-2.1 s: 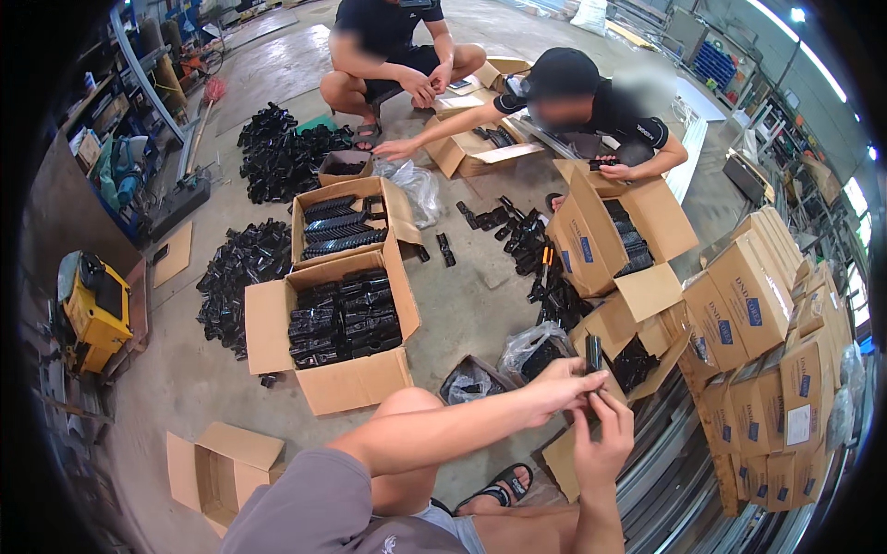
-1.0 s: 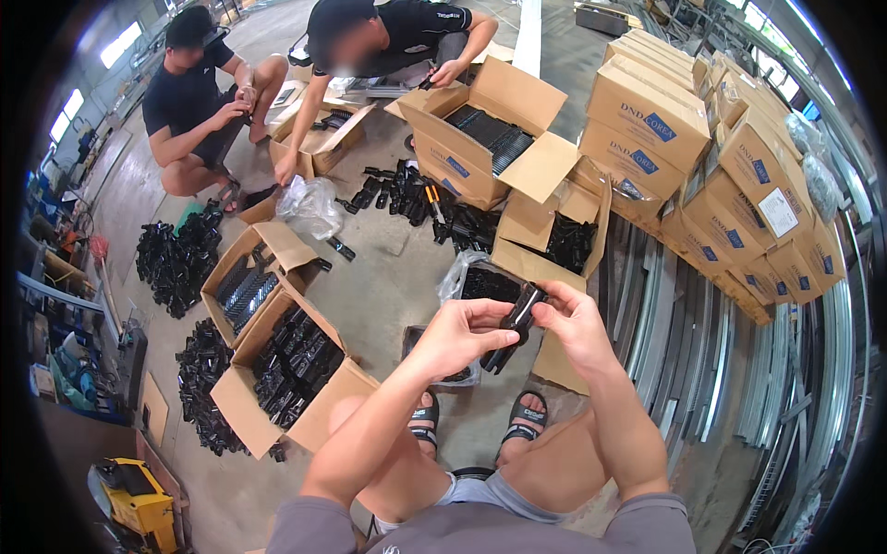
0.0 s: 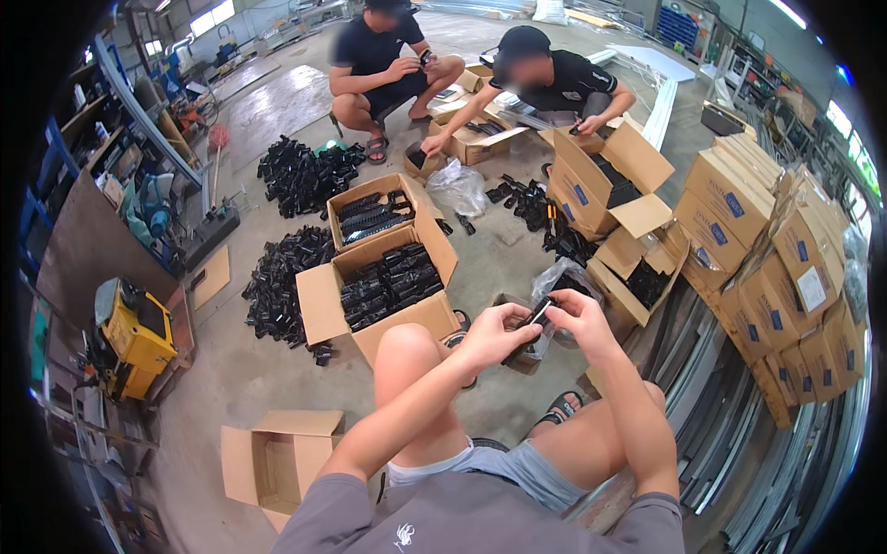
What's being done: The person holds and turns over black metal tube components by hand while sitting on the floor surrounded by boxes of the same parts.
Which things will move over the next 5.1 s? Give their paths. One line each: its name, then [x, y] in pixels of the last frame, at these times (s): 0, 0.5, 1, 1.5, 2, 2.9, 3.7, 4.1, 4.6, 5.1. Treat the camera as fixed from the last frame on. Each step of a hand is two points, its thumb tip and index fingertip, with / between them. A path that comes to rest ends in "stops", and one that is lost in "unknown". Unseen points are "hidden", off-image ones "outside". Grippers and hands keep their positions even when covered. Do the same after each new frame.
black metal tube joint: [534, 319] [548, 279] [517, 301] [507, 298] [509, 316] [515, 328] [521, 321] [526, 327] [547, 329] [578, 295]
left hand: [538, 328]/[532, 318] [547, 295]/[542, 279] [514, 307]/[511, 300] [496, 309]/[495, 296] [497, 326]/[498, 310] [509, 342]/[506, 328] [510, 329]/[509, 317] [516, 338]/[514, 324] [538, 340]/[540, 321] [567, 314]/[578, 282]
right hand: [547, 311]/[546, 299] [563, 284]/[566, 267] [552, 310]/[549, 314] [578, 309]/[585, 309] [586, 325]/[588, 325] [518, 317]/[518, 314] [553, 343]/[530, 350] [552, 363]/[526, 377] [558, 338]/[553, 332] [584, 303]/[589, 286]

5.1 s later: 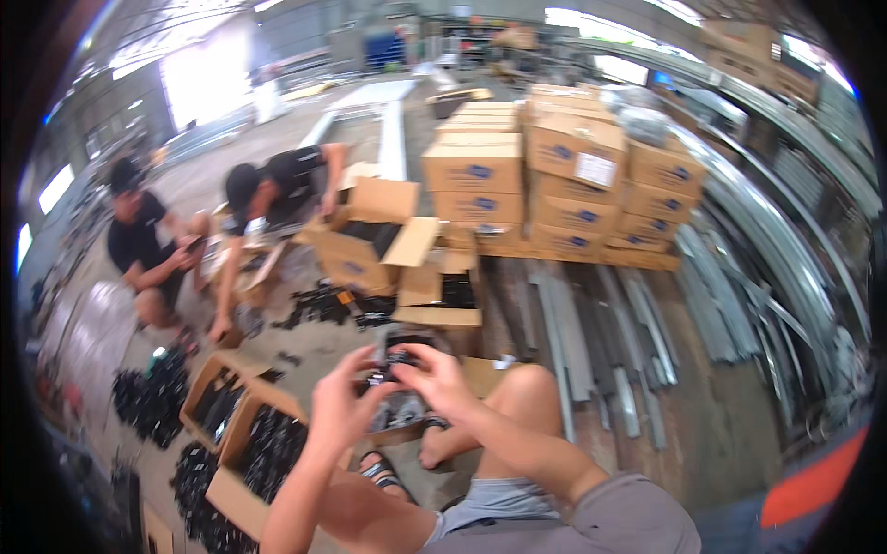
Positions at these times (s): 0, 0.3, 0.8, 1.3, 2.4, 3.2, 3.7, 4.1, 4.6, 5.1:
black metal tube joint: [387, 366] [362, 314] [361, 316] [351, 337] [365, 345] [337, 335] [345, 329] [345, 311] [354, 317] [363, 303]
left hand: [388, 389]/[377, 358] [354, 334]/[349, 310] [356, 329]/[350, 319] [351, 344]/[346, 333] [374, 361]/[360, 334] [354, 349]/[328, 329] [360, 346]/[332, 322] [362, 326]/[336, 305] [363, 331]/[338, 311] [372, 330]/[348, 303]
right hand: [396, 368]/[393, 350] [368, 312]/[369, 293] [361, 311]/[360, 308] [354, 321]/[354, 322] [363, 318]/[367, 323] [414, 430]/[415, 429] [389, 372]/[390, 372] [370, 291]/[369, 287] [364, 313]/[363, 306] [374, 302]/[373, 296]

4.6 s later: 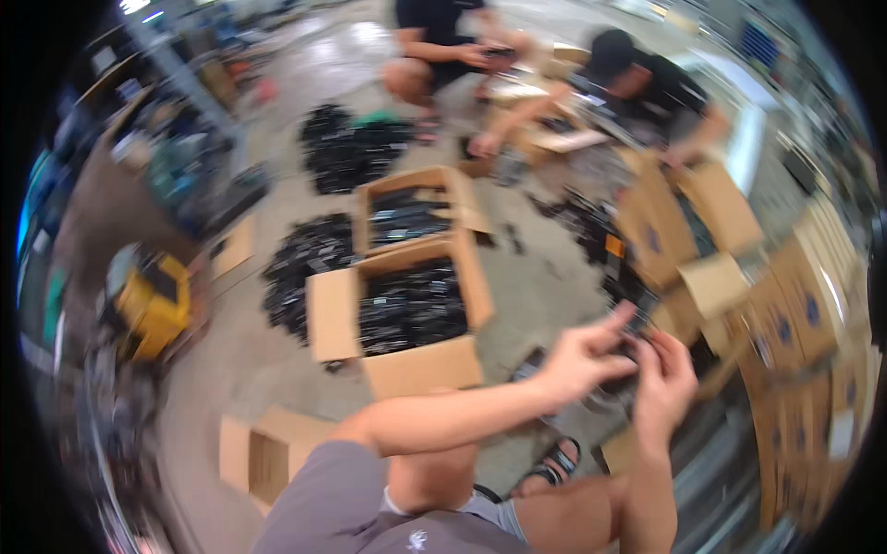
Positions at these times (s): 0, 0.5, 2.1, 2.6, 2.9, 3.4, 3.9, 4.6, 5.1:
black metal tube joint: [632, 334] [654, 333] [645, 337] [628, 343] [633, 343] [632, 340] [628, 340] [630, 340] [632, 346]
left hand: [627, 366]/[623, 306] [635, 377]/[642, 315] [630, 378]/[642, 316] [620, 381]/[630, 322] [622, 382]/[632, 325] [619, 383]/[631, 322] stops
right hand: [645, 344]/[649, 332] [662, 344]/[665, 331] [659, 345]/[653, 347] [647, 349]/[647, 337] [649, 350]/[648, 341] [647, 347]/[643, 346] [642, 352]/[646, 337] [646, 349]/[640, 345] [656, 345]/[642, 361]

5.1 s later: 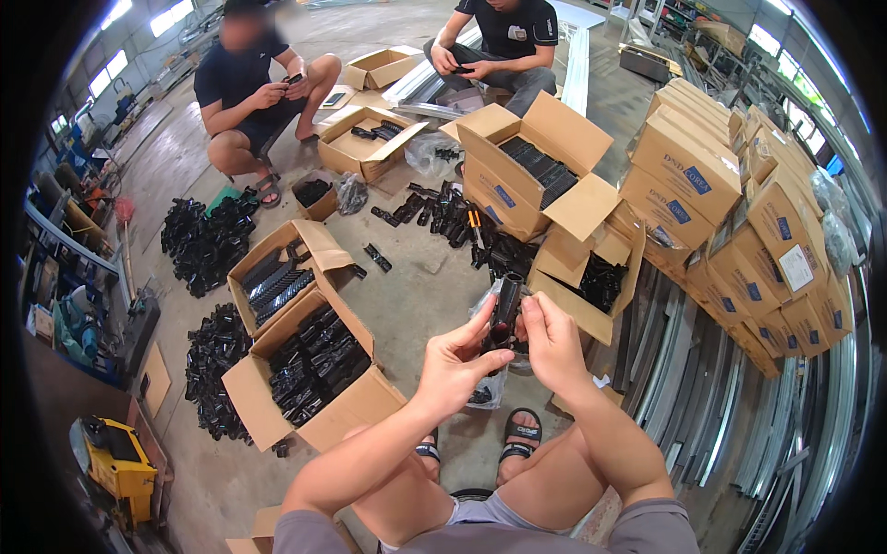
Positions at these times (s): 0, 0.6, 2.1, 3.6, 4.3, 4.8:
right hand: [527, 300]/[525, 320] [529, 304]/[520, 328] [524, 317]/[524, 318] [530, 314]/[527, 330] [533, 314]/[528, 300] [560, 298]/[545, 304]

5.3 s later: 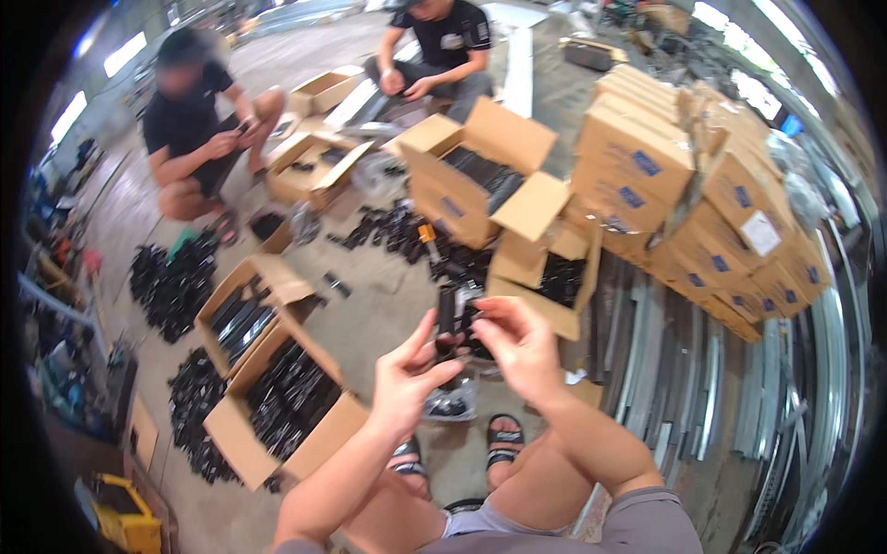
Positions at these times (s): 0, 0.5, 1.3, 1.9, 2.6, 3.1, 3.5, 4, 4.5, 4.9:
black metal tube joint: [446, 324] [449, 330] [445, 324] [444, 324] [450, 327] [448, 325] [448, 324] [450, 325] [453, 330] [456, 361]
small black bolt: hidden [466, 320] [460, 321] [459, 321] [468, 324] [464, 321] [464, 321] [466, 322] [472, 327] [508, 361]
left hand: [457, 368]/[429, 312] [459, 373]/[434, 313] [456, 372]/[432, 312] [456, 369]/[432, 313] [461, 373]/[435, 315] [459, 372]/[433, 314] [458, 371]/[434, 314] [461, 372]/[433, 313] [466, 382]/[441, 324] [472, 426]/[440, 349]
right hand: [480, 322]/[474, 307] [468, 329]/[468, 315] [467, 329]/[463, 312] [469, 328]/[463, 313] [468, 320]/[468, 325] [467, 328]/[464, 315] [469, 332]/[466, 313] [470, 328]/[467, 315] [477, 333]/[474, 318] [518, 363]/[506, 343]

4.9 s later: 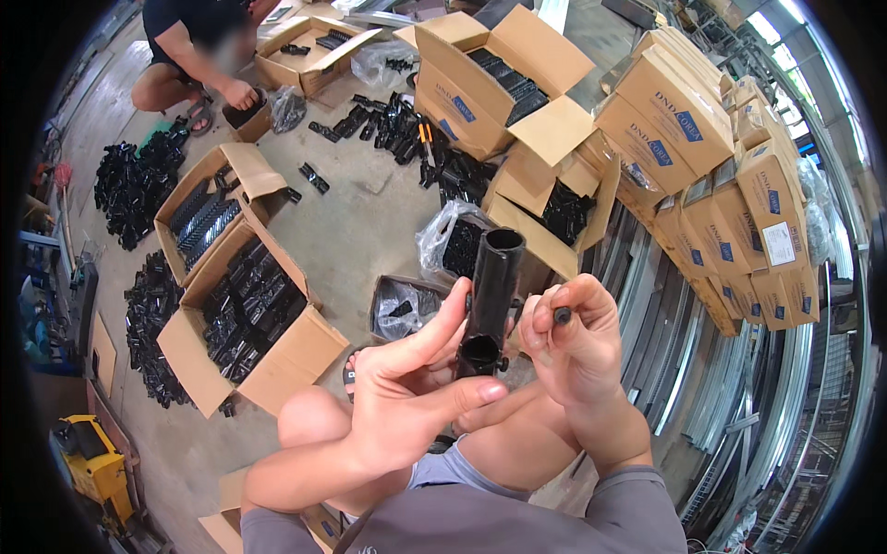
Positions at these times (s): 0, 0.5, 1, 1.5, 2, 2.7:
black metal tube joint: [489, 302] [497, 309] [497, 298] [501, 302] [504, 303] [509, 305]
small black bolt: [561, 316] [565, 323] [530, 312] [531, 306] stops
left hand: [496, 392]/[470, 282] [494, 412]/[466, 297] [498, 395]/[474, 284] [502, 393]/[477, 287] [498, 394]/[474, 287] [506, 394]/[482, 292]
right hand: [575, 322]/[562, 292] [569, 334]/[562, 305] [525, 325]/[540, 300] [526, 320]/[542, 296] [527, 320]/[540, 294] [529, 312]/[536, 290]

